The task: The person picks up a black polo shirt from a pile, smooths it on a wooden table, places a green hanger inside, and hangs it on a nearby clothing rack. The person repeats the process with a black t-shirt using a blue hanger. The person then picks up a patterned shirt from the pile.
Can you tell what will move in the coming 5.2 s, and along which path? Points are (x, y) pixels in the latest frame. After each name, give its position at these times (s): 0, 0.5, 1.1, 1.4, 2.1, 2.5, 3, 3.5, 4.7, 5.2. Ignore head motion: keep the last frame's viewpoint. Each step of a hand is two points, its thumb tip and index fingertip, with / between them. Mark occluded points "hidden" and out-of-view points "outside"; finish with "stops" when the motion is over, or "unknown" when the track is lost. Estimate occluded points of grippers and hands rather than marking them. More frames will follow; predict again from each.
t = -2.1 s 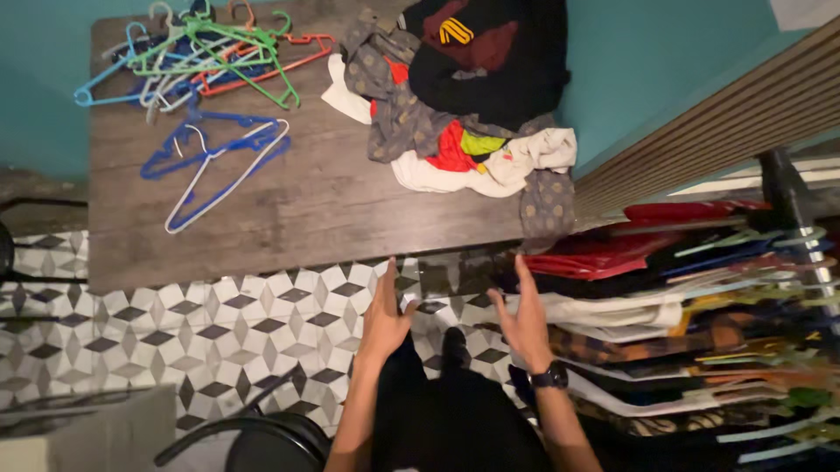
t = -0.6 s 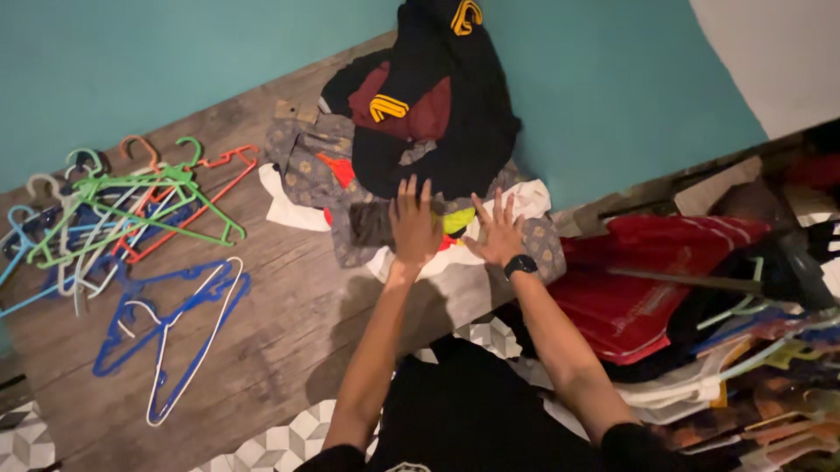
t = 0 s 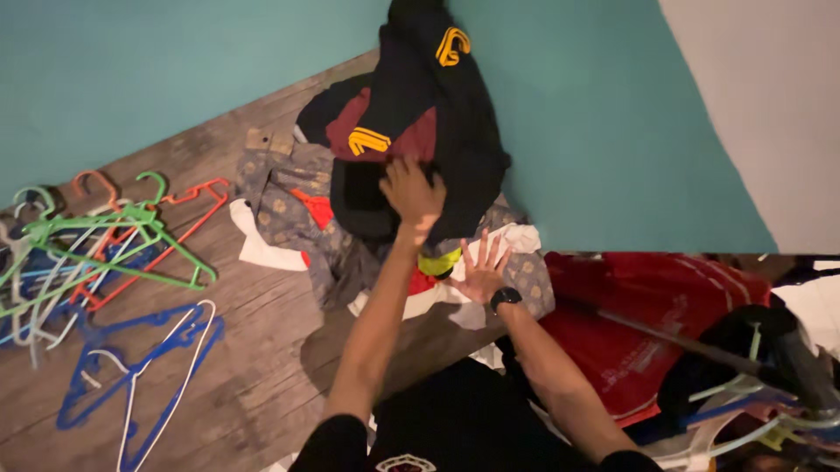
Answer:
black polo shirt with yellow trim: (433, 111) (431, 118) (427, 139) (412, 177) (385, 255) (389, 253) (379, 263) (369, 272) (351, 299) (356, 299)
left hand: (437, 176)/(410, 153) (453, 71)/(445, 44) (440, 188)/(419, 191) (391, 279)/(382, 265) (282, 398)/(287, 376) (328, 395)/(318, 385) (264, 379)/(257, 371) (301, 389)/(286, 361) (288, 355)/(253, 337) (295, 306)/(295, 296)
right hand: (443, 283)/(466, 239) (446, 279)/(467, 241) (444, 280)/(465, 237) (458, 291)/(469, 248) (468, 309)/(460, 291) (434, 297)/(450, 285) (384, 381)/(390, 387) (397, 328)/(413, 304) (386, 392)/(391, 368) (391, 381)/(398, 365)

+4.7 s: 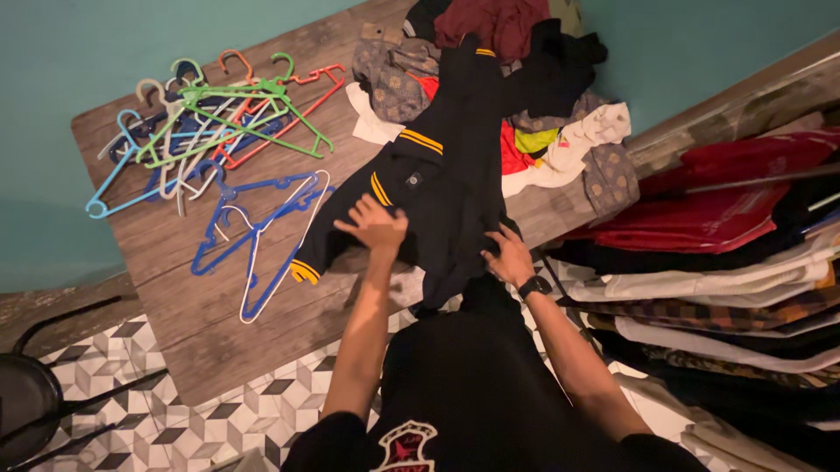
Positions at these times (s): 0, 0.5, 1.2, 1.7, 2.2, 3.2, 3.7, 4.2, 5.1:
black polo shirt with yellow trim: (440, 190) (445, 189) (442, 187) (431, 164) (437, 170) (443, 185) (441, 182) (434, 178) (443, 183)
left hand: (398, 214)/(368, 196) (401, 176)/(401, 167) (398, 190)/(391, 186) (362, 149)/(346, 147) (431, 247)/(399, 216) (418, 254)/(393, 224) (414, 254)/(390, 224) (406, 257)/(391, 225) (417, 151)/(392, 117)
right hand: (484, 254)/(489, 233) (492, 240)/(496, 229) (461, 119)/(439, 89) (460, 113)/(471, 65) (484, 244)/(497, 198) (498, 255)/(508, 217) (494, 255)/(509, 230) (436, 264)/(469, 216) (436, 262)/(471, 218)

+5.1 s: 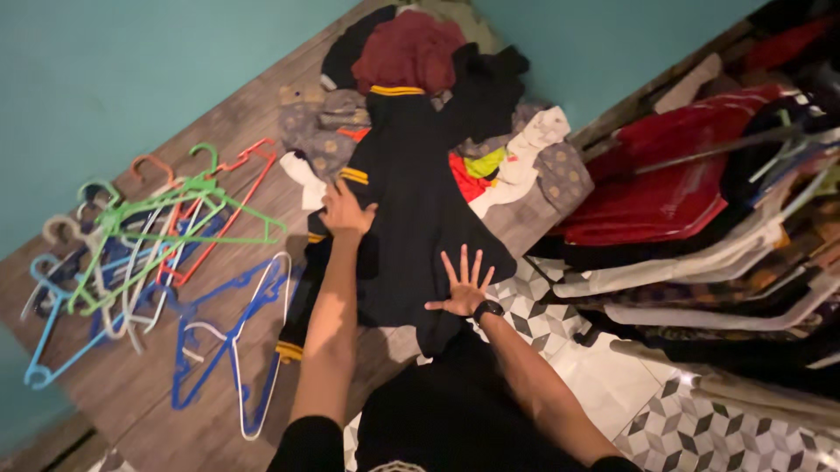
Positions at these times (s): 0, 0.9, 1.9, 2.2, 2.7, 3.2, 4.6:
black polo shirt with yellow trim: (409, 229) (419, 239) (396, 294) (379, 306) (376, 335) (379, 318) (372, 257)
left hand: (374, 206)/(338, 179) (402, 262)/(370, 208) (350, 261)/(347, 248) (321, 289)/(314, 277) (270, 347)/(257, 318) (319, 308)/(303, 296) (349, 339)/(339, 325)
right hand: (425, 310)/(446, 254) (401, 282)/(414, 251) (428, 292)/(438, 242) (441, 271)/(425, 247) (448, 235)/(433, 224) (427, 235)/(423, 224) (492, 255)/(490, 253)

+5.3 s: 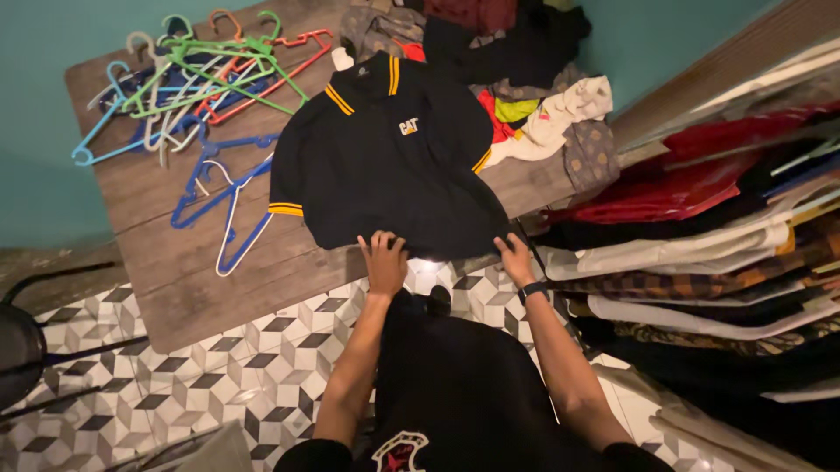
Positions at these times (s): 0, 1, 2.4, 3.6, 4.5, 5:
left hand: (405, 254)/(403, 242) (383, 269)/(365, 242) (372, 110)/(366, 110) (371, 104)/(366, 99) (370, 228)/(351, 200) (359, 257)/(335, 232)
right hand: (494, 235)/(501, 237) (451, 243)/(462, 204) (406, 230)/(440, 180) (407, 231)/(440, 181) (412, 232)/(436, 182) (488, 262)/(484, 216)

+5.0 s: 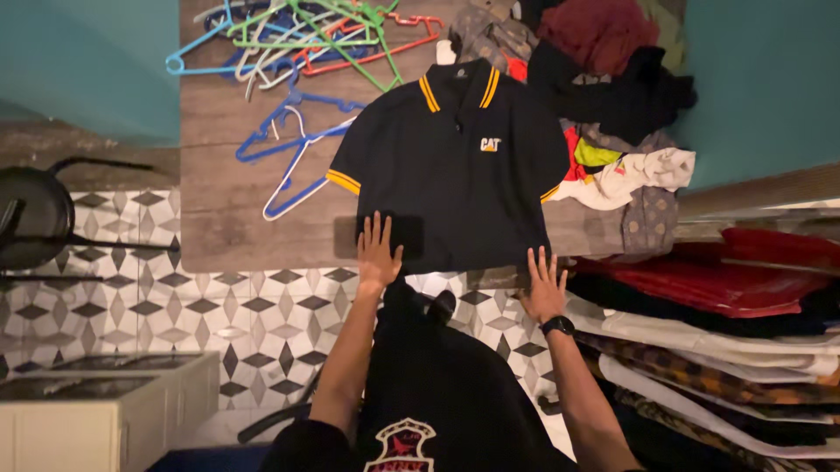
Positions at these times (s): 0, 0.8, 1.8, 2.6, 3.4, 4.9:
left hand: (400, 247)/(387, 217) (375, 217)/(365, 194) (350, 162)/(338, 133) (384, 261)/(348, 227) (379, 243)/(371, 236) (312, 240)/(286, 229)
right hand: (519, 294)/(532, 249) (419, 240)/(462, 206) (414, 238)/(463, 204) (520, 245)/(546, 239) (548, 247)/(546, 253) (506, 240)/(532, 216)

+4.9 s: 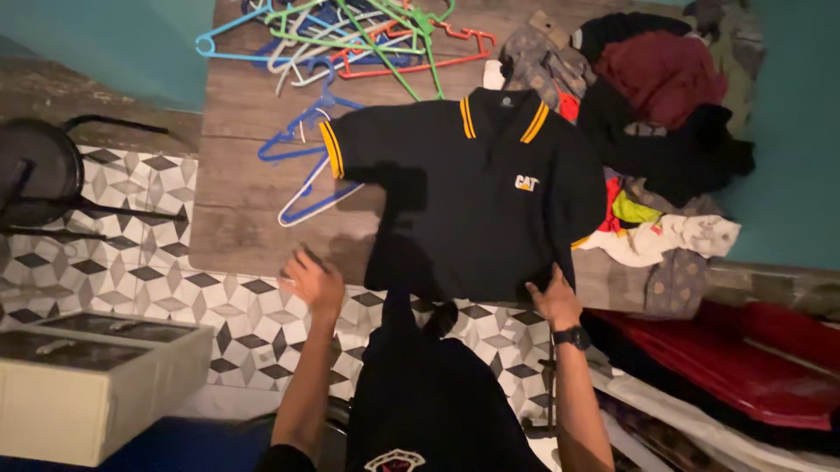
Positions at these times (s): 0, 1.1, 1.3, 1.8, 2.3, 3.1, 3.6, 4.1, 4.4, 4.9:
green plastic hanger: (400, 39) (400, 39) (400, 39) (404, 45) (390, 63) (381, 30) (524, 233) (592, 162) (585, 128) (562, 45)
left hand: (329, 259)/(304, 245) (402, 39)/outside (393, 33)/outside (384, 24)/(392, 8) (379, 39)/(386, 22) (355, 22)/(348, 13) (522, 225)/(524, 214) (488, 142)/(489, 127) (517, 151)/(508, 123) (537, 146)/(535, 130)
right hand: (528, 286)/(558, 264) (449, 239)/(500, 201) (449, 238)/(500, 200) (449, 240)/(500, 199) (449, 241)/(500, 200) (461, 234)/(506, 192) (546, 229)/(548, 210) (611, 162)/(613, 166) (611, 130)/(618, 125) (604, 67)/(612, 59)

